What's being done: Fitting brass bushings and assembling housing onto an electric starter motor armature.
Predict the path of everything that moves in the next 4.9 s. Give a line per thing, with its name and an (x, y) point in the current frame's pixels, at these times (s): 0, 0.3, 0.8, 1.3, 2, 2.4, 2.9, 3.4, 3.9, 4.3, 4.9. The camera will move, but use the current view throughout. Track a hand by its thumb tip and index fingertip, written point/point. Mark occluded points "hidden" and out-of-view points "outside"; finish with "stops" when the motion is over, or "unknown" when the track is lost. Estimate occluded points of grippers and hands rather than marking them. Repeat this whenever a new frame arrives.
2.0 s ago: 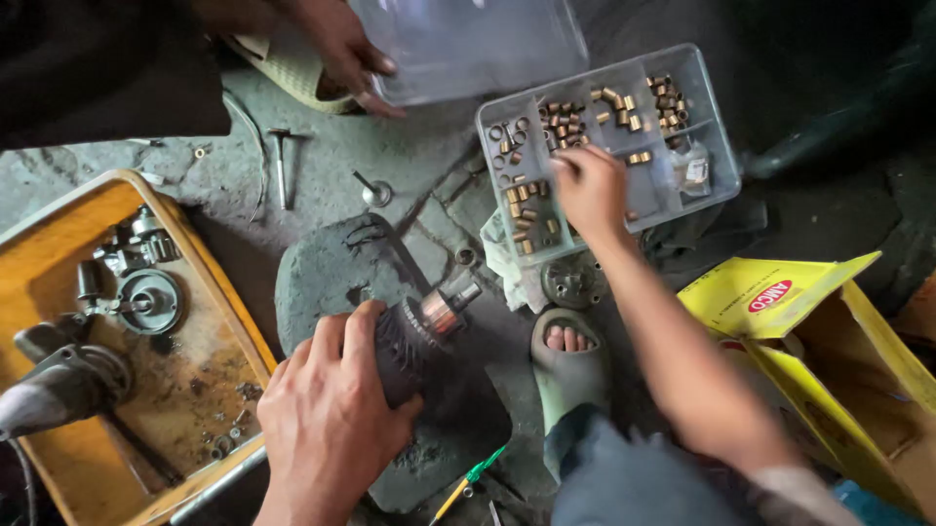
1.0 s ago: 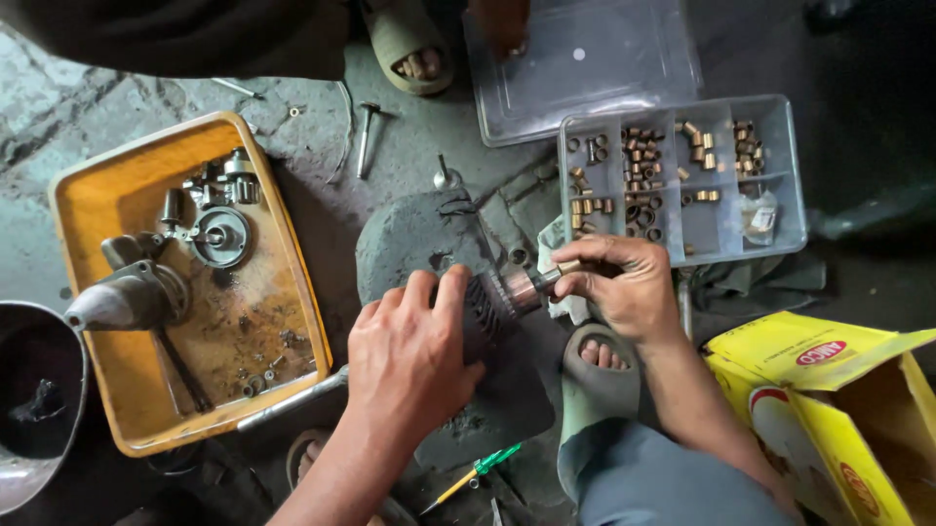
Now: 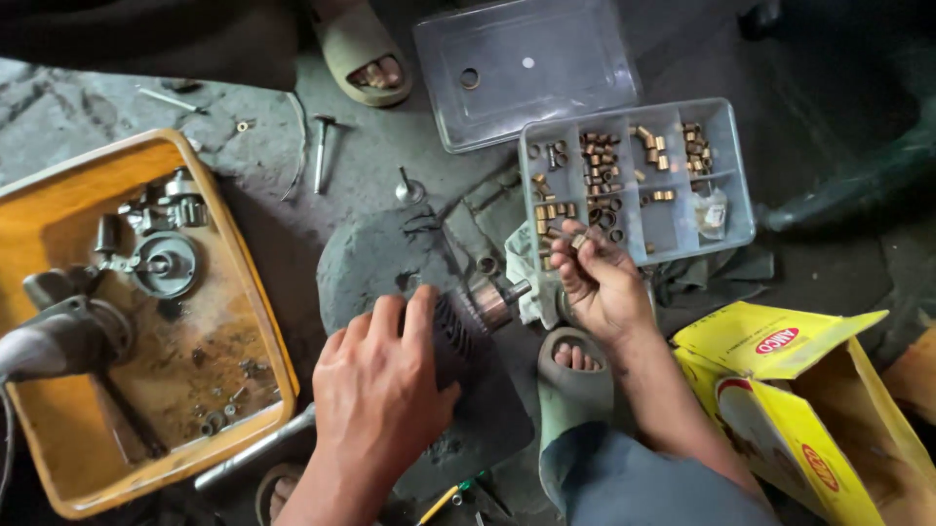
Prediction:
starter motor armature: (456, 320) (459, 325) (460, 321) (462, 327) (463, 318) (460, 316) (449, 318) (430, 317) (469, 320) (468, 314) (459, 325)
clear compartment box of bushings: (636, 186) (636, 186) (636, 186) (636, 186) (658, 159) (651, 158) (650, 155) (624, 151) (597, 158) stops
left hand: (450, 389)/(429, 284) (458, 387)/(435, 283) (456, 377)/(435, 281) (461, 383)/(437, 285) (460, 356)/(441, 266) (466, 343)/(433, 273) (457, 345)/(421, 283) (447, 344)/(403, 287) (474, 366)/(440, 271) (473, 364)/(436, 265) (466, 351)/(426, 282)
right hand: (589, 244)/(571, 227) (596, 212)/(594, 212) (616, 264)/(615, 256) (580, 273)/(591, 251) (579, 258)/(597, 223) (579, 258)/(591, 223) (580, 254)/(592, 220) (546, 258)/(560, 220) (682, 136)/(683, 126) (637, 128)/(639, 115) (643, 158)/(648, 145)

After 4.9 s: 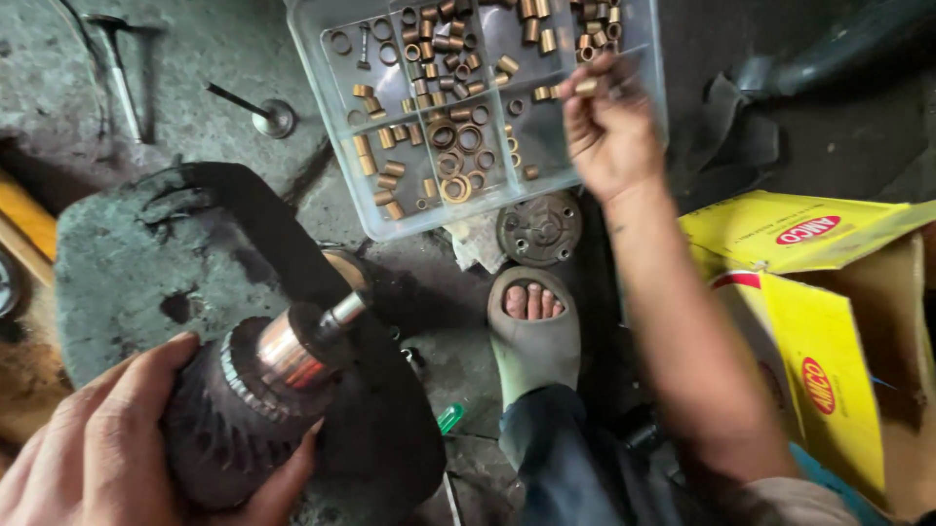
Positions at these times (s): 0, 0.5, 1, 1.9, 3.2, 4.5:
brass bushing: (586, 88) (440, 249) (368, 303) (358, 312) (501, 236) (475, 237)
left hand: (281, 423)/(169, 340) (292, 429)/(181, 334) (293, 434)/(181, 339) (293, 443)/(182, 342) (292, 447)/(184, 343) (297, 452)/(178, 342)
right hand: (594, 86)/(599, 66) (464, 247)/(444, 213) (395, 295)/(367, 270) (366, 343)/(366, 301) (496, 266)/(534, 238) (476, 268)/(495, 233)

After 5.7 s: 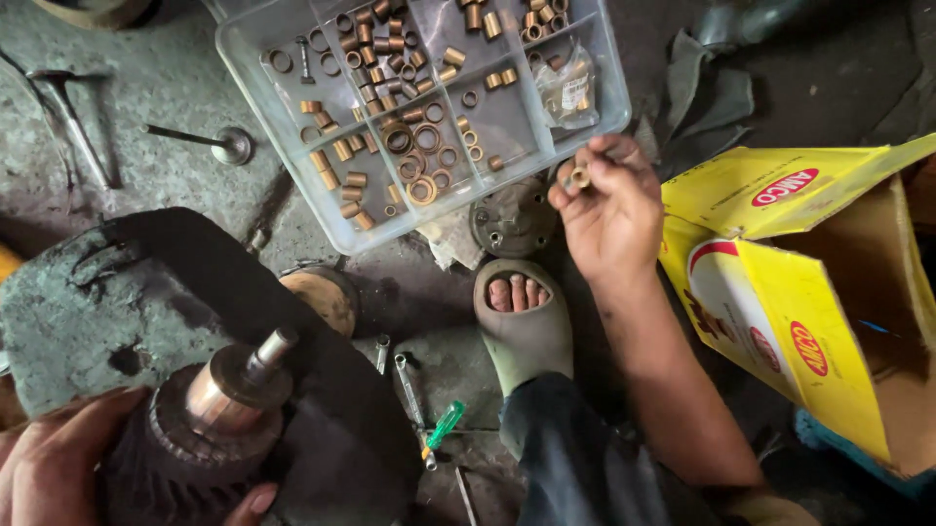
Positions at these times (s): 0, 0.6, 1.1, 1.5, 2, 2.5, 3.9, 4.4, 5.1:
starter motor armature: (205, 435) (209, 424) (200, 436) (186, 436) (174, 466) (184, 466) (175, 473) (202, 469) (202, 468)
brass bushing: hidden hidden hidden (487, 140) (241, 382) (278, 349) hidden hidden hidden
brass bushing: hidden hidden hidden hidden hidden hidden hidden (308, 369) (262, 390)
left hand: (238, 492)/(151, 393) (256, 467)/(133, 380) (248, 479)/(128, 390) (242, 489)/(122, 394) outside/(103, 426) (235, 519)/(115, 429) (235, 517)/(101, 428) (254, 503)/(129, 420) (258, 505)/(131, 421)

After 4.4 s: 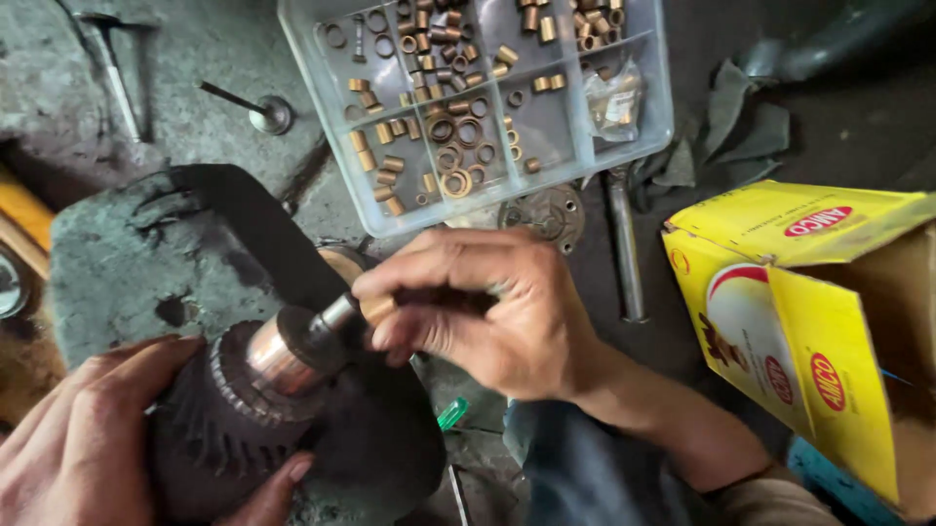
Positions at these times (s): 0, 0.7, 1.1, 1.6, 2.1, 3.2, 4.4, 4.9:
starter motor armature: (243, 397) (243, 397) (239, 398) (242, 396) (238, 400) (241, 399) (224, 402) (221, 395)
brass bushing: (377, 307) (332, 320) (327, 321) (329, 319) (413, 244) (457, 213) hidden hidden
left hand: (288, 440)/(177, 336) (292, 442)/(179, 338) (290, 452)/(174, 341) (290, 450)/(175, 340) (287, 452)/(168, 344) (283, 452)/(167, 340) (280, 444)/(159, 346) (270, 449)/(159, 336)
right hand: (391, 316)/(369, 273) (330, 345)/(310, 299) (334, 336)/(309, 303) (343, 311)/(320, 304) (426, 261)/(432, 248) (490, 200)/(471, 197) unknown

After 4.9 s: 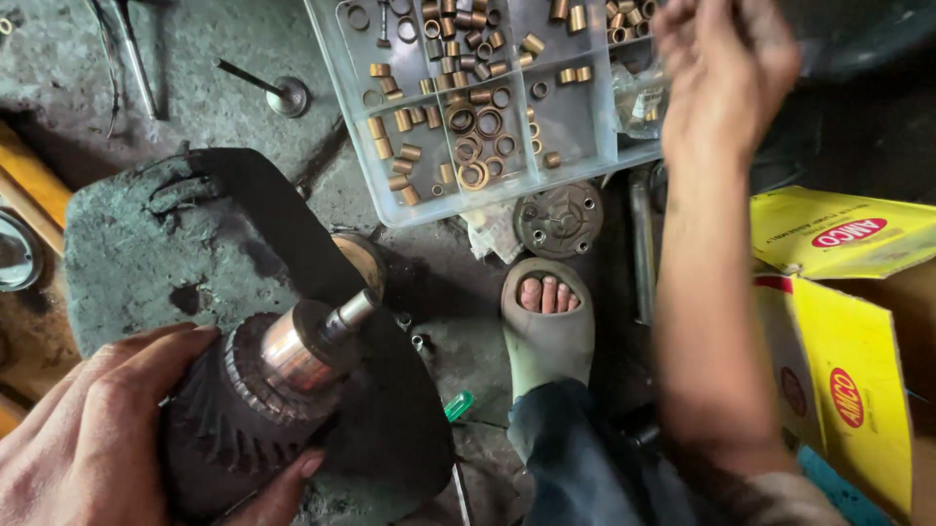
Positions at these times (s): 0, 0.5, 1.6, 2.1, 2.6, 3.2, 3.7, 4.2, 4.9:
starter motor armature: (254, 392) (272, 391) (274, 394) (275, 387) (272, 389) (260, 413) (254, 396) stops
brass bushing: hidden (648, 215) (609, 237) (393, 291) (370, 318) (389, 314) (405, 310) (412, 301) hidden
right hand: (707, 2)/(720, 5) (660, 241)/(672, 208) (622, 254)/(622, 232) (404, 311)/(397, 285) (373, 354)/(369, 320) (369, 358)/(354, 336) (407, 356)/(387, 275) (402, 333)/(398, 284) (432, 327)/(390, 324)

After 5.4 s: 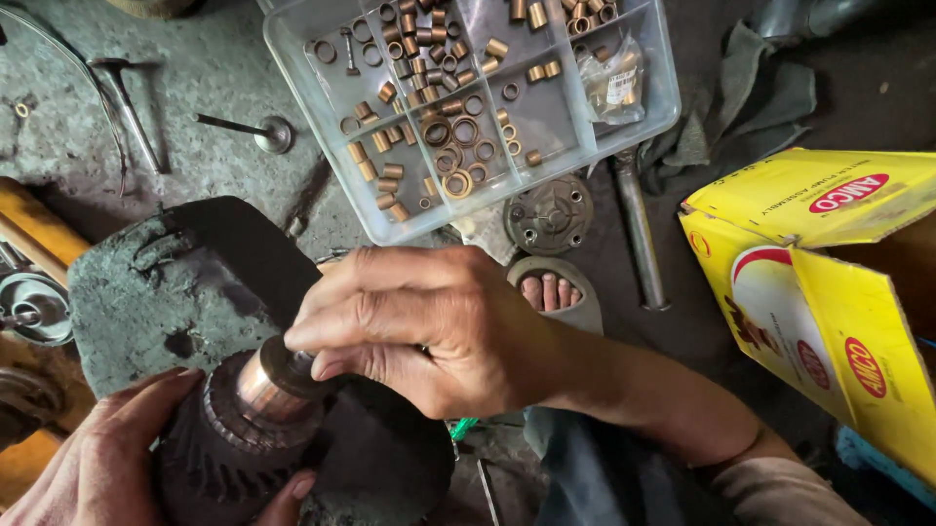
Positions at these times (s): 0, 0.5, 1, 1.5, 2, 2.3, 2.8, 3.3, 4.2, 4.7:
brass bushing: hidden hidden hidden hidden hidden hidden hidden (460, 177) (289, 346) (304, 340)
left hand: (296, 465)/(174, 373) (299, 461)/(173, 369) (297, 469)/(175, 372) (297, 469)/(179, 374) (279, 473)/(166, 376) (275, 477)/(159, 379) (280, 473)/(169, 379) (278, 477)/(155, 381) (281, 481)/(166, 377) (284, 480)/(165, 380)
right hand: (324, 370)/(302, 344) (313, 371)/(302, 327) (326, 380)/(295, 321) (338, 353)/(299, 292) (485, 81)/(473, 63) outside (405, 69)/(387, 48) (472, 177)/(462, 143) (305, 373)/(275, 331) (327, 348)/(291, 304)

